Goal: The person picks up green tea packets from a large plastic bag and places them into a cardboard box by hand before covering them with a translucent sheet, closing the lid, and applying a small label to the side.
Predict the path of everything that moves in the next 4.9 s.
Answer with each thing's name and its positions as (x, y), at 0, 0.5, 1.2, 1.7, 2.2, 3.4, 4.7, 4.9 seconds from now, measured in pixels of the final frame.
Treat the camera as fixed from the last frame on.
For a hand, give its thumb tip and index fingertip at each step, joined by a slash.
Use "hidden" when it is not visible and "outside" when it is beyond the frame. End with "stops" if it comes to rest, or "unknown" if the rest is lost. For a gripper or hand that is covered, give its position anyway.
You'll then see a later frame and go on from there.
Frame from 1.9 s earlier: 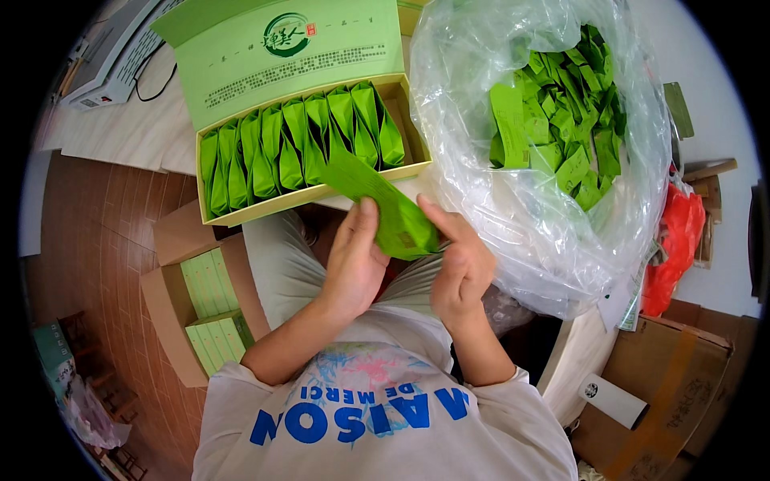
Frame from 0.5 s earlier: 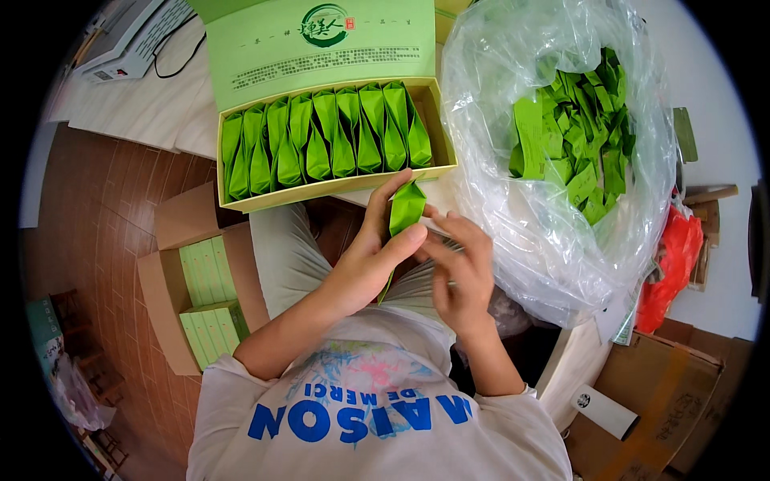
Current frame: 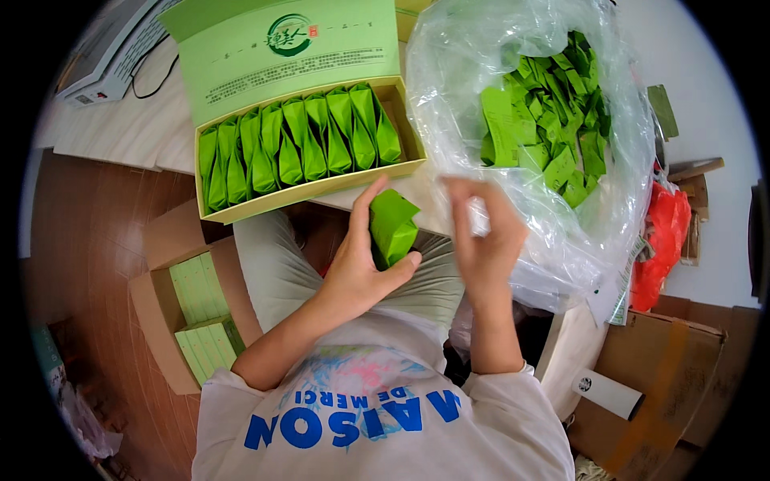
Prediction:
green tea packet: (392, 226) (367, 220) (372, 150) (420, 56) (428, 61) (404, 85) (397, 106) (391, 106)
green tea packet: (500, 124) (533, 135) (397, 217) (429, 113) (434, 112) (410, 115) (410, 135) (408, 139)
left hand: (415, 258)/(382, 180) (396, 244)/(373, 174) (409, 159)/(376, 104) (439, 49)/(421, 41) (445, 54)/(418, 49) (384, 120)/(383, 109) (393, 155)/(373, 141) (390, 155)/(379, 142)
right hand: (453, 194)/(461, 181) (537, 156)/(535, 149) (439, 168)/(424, 161) (439, 65)/(436, 41) (448, 66)/(439, 47) (416, 67)/(413, 45) (401, 67)/(405, 65) (391, 70)/(400, 69)

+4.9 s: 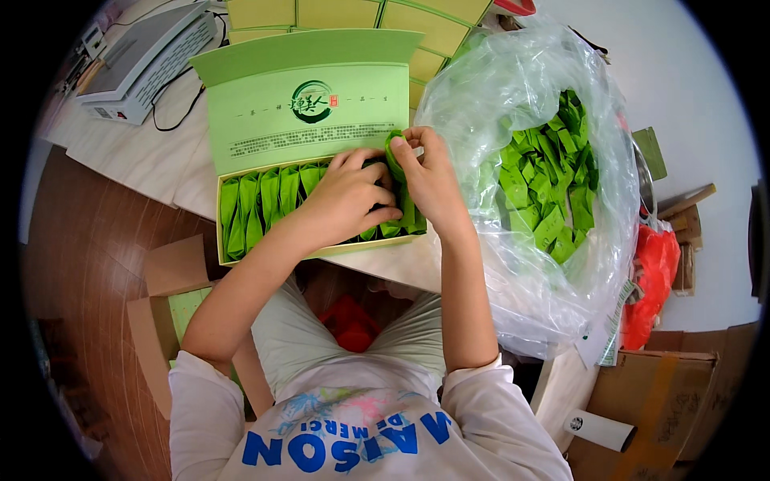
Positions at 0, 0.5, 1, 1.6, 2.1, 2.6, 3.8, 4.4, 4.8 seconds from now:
green tea packet: (398, 174) (405, 193) (405, 217) (408, 209) hidden hidden hidden hidden hidden
green tea packet: (413, 207) (414, 210) (407, 225) (412, 217) hidden hidden hidden hidden hidden
translucent sheet with green logo: hidden hidden hidden hidden hidden (600, 334) (623, 330) (604, 339) (680, 326)
left hand: (395, 220)/(386, 207) (396, 196)/(382, 182) (392, 207)/(385, 177) (404, 213)/(385, 172) (399, 227)/(401, 170) (400, 208)/(422, 167) (398, 208)/(418, 167) (396, 210)/(416, 169) (387, 198)/(402, 156)
right hand: (400, 141)/(407, 139) (401, 155)/(406, 145) (398, 154)/(408, 146) (401, 144)/(413, 147) (415, 154)/(423, 158) (607, 336)/(617, 342) (638, 355)/(635, 362) (622, 363)/(619, 366) (681, 361)/(685, 357)

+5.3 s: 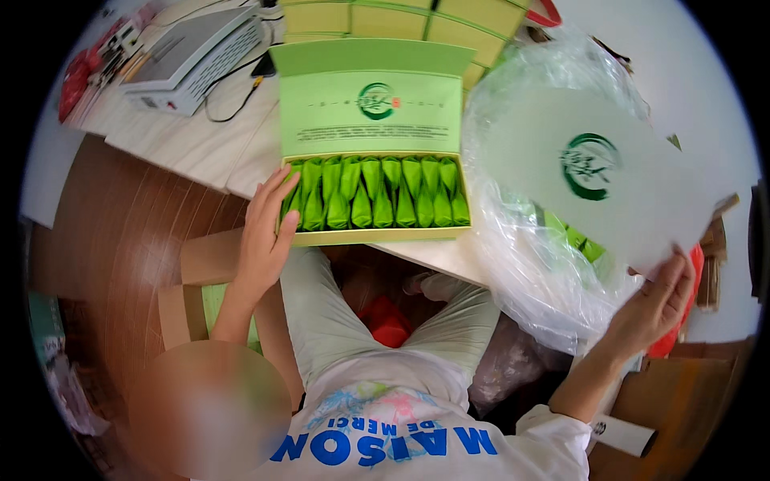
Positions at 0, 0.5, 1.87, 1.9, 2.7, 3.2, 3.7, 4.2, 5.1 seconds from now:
green cardboard tea box: (374, 180) (374, 180) (374, 180) (374, 180) (374, 205) (375, 198) (372, 193) (381, 134) (351, 166)
translucent sheet with green logo: (598, 174) (374, 190) (377, 190) (377, 190) hidden hidden hidden hidden hidden
left hand: (294, 211)/(295, 176) (272, 210)/(279, 184) (326, 194)/(313, 144) (313, 178)/(299, 133) (358, 244)/(349, 174) (347, 243)/(345, 182) (266, 228)/(293, 228) (362, 276)/(306, 193) (323, 219)/(320, 184)
right hand: (679, 266)/(675, 248) (474, 197)/(475, 190) (473, 192)/(480, 169) (480, 189)/(483, 169) (425, 230)/(433, 178) (422, 245)/(424, 187) (406, 253)/(419, 203) (380, 219)/(423, 177) (656, 298)/(658, 295)

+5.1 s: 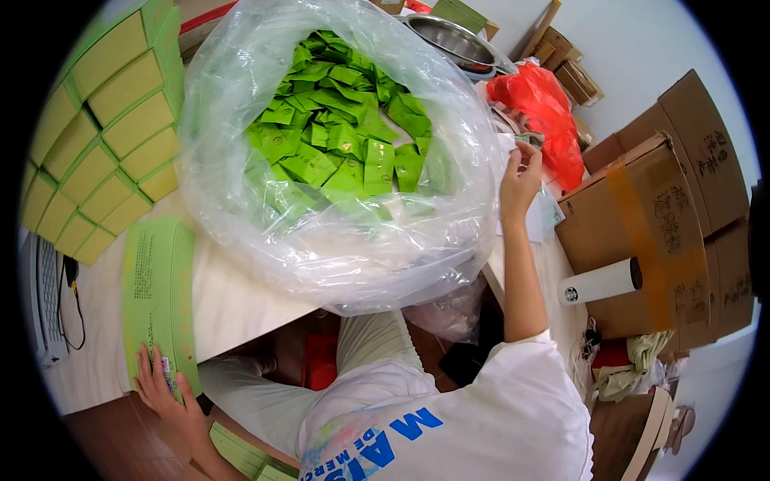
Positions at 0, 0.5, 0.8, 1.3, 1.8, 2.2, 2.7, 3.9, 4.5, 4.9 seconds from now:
small green and white label: hidden hidden hidden hidden hidden hidden (529, 186) (533, 183) (521, 150) (181, 313)
right hand: (517, 153)/(517, 146) (512, 185)/(529, 185) (516, 190)/(534, 195) (525, 185)/(534, 188) (524, 193)/(526, 193) (531, 194)/(540, 195) (522, 189)/(532, 194) (531, 185)/(534, 188) (525, 153)/(526, 152) (183, 307)/(184, 297)

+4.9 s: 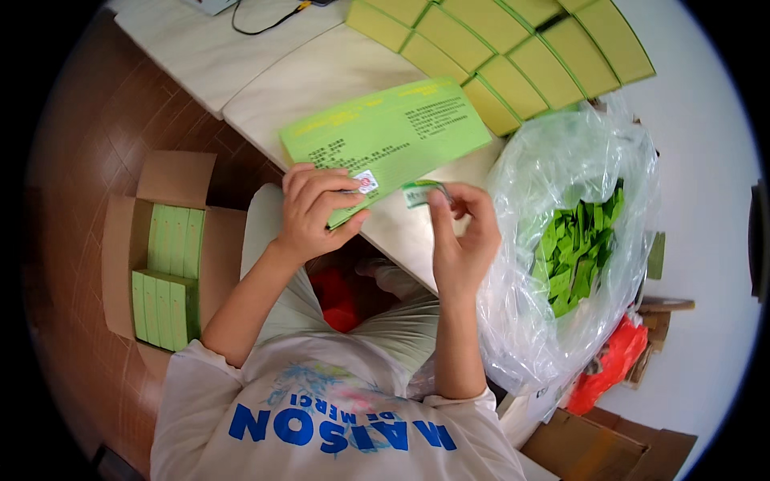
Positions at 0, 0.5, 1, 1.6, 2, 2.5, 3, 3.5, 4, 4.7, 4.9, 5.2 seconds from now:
green cardboard tea box: (385, 142) (369, 144) (373, 141) (374, 139) (374, 134) (379, 135) (389, 163) (498, 148) (701, 62) (648, 41) (632, 21) (645, 25)
small green and white label: (422, 194) (396, 172) (393, 174) (389, 173) (389, 168) (391, 181) (392, 192) (538, 225) (723, 131) hidden hidden hidden
left hand: (362, 208)/(350, 201) (363, 215)/(357, 206) (363, 215)/(355, 207) (362, 214)/(363, 192) (371, 229)/(381, 176) (402, 222)/(427, 171) (304, 162)/(306, 150) (322, 155)/(327, 136) (368, 172)/(371, 151) (363, 170)/(364, 153) (361, 169)/(364, 152) (349, 164)/(354, 155)
right hand: (435, 197)/(445, 195) (404, 168)/(410, 167) (399, 169)/(409, 167) (397, 171)/(407, 166) (423, 175)/(446, 155) (415, 236)/(419, 220) (366, 246)/(379, 223) (536, 315)/(531, 235) (721, 185)/(704, 144) (676, 96)/(661, 86) (649, 57)/(645, 65) (625, 38)/(651, 43)

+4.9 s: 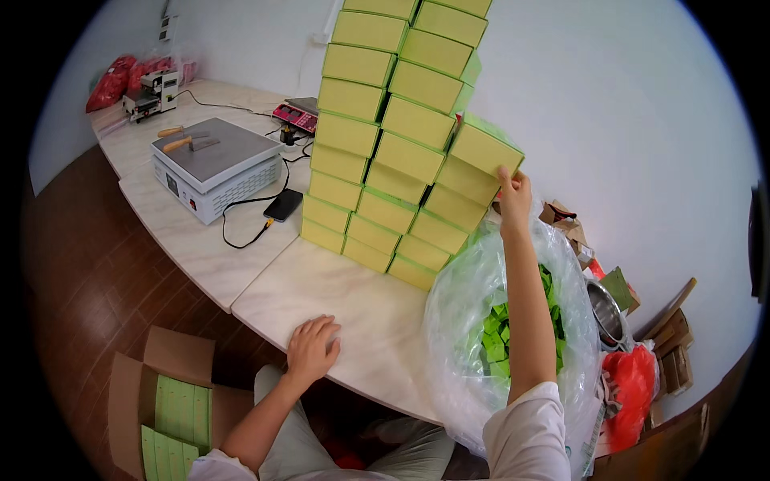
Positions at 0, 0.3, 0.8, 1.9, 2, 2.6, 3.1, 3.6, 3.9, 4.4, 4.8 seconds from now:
green cardboard tea box: (194, 469) (194, 469) (194, 469) (205, 475) outside (202, 476) (201, 475) (199, 469) (166, 435) (190, 364) (340, 344)
left hand: (337, 341)/(336, 329) (327, 340)/(330, 332) (260, 415)/(245, 398) (212, 480)/(188, 468) outside/(188, 469) (215, 477)/(192, 466) (210, 470)/(187, 460) (209, 468)/(187, 459) (169, 447)/(146, 447) (185, 403)/(143, 363) (370, 382)/(394, 360)
right hand: (503, 168)/(510, 172) (471, 177)/(489, 165) (234, 300)/(221, 281) (246, 307)/(224, 280) (245, 306)/(224, 280) (244, 302)/(223, 278) (245, 301)/(224, 278) (244, 301)/(223, 278) (240, 298)/(222, 277) (299, 358)/(290, 351) (438, 377)/(430, 362)

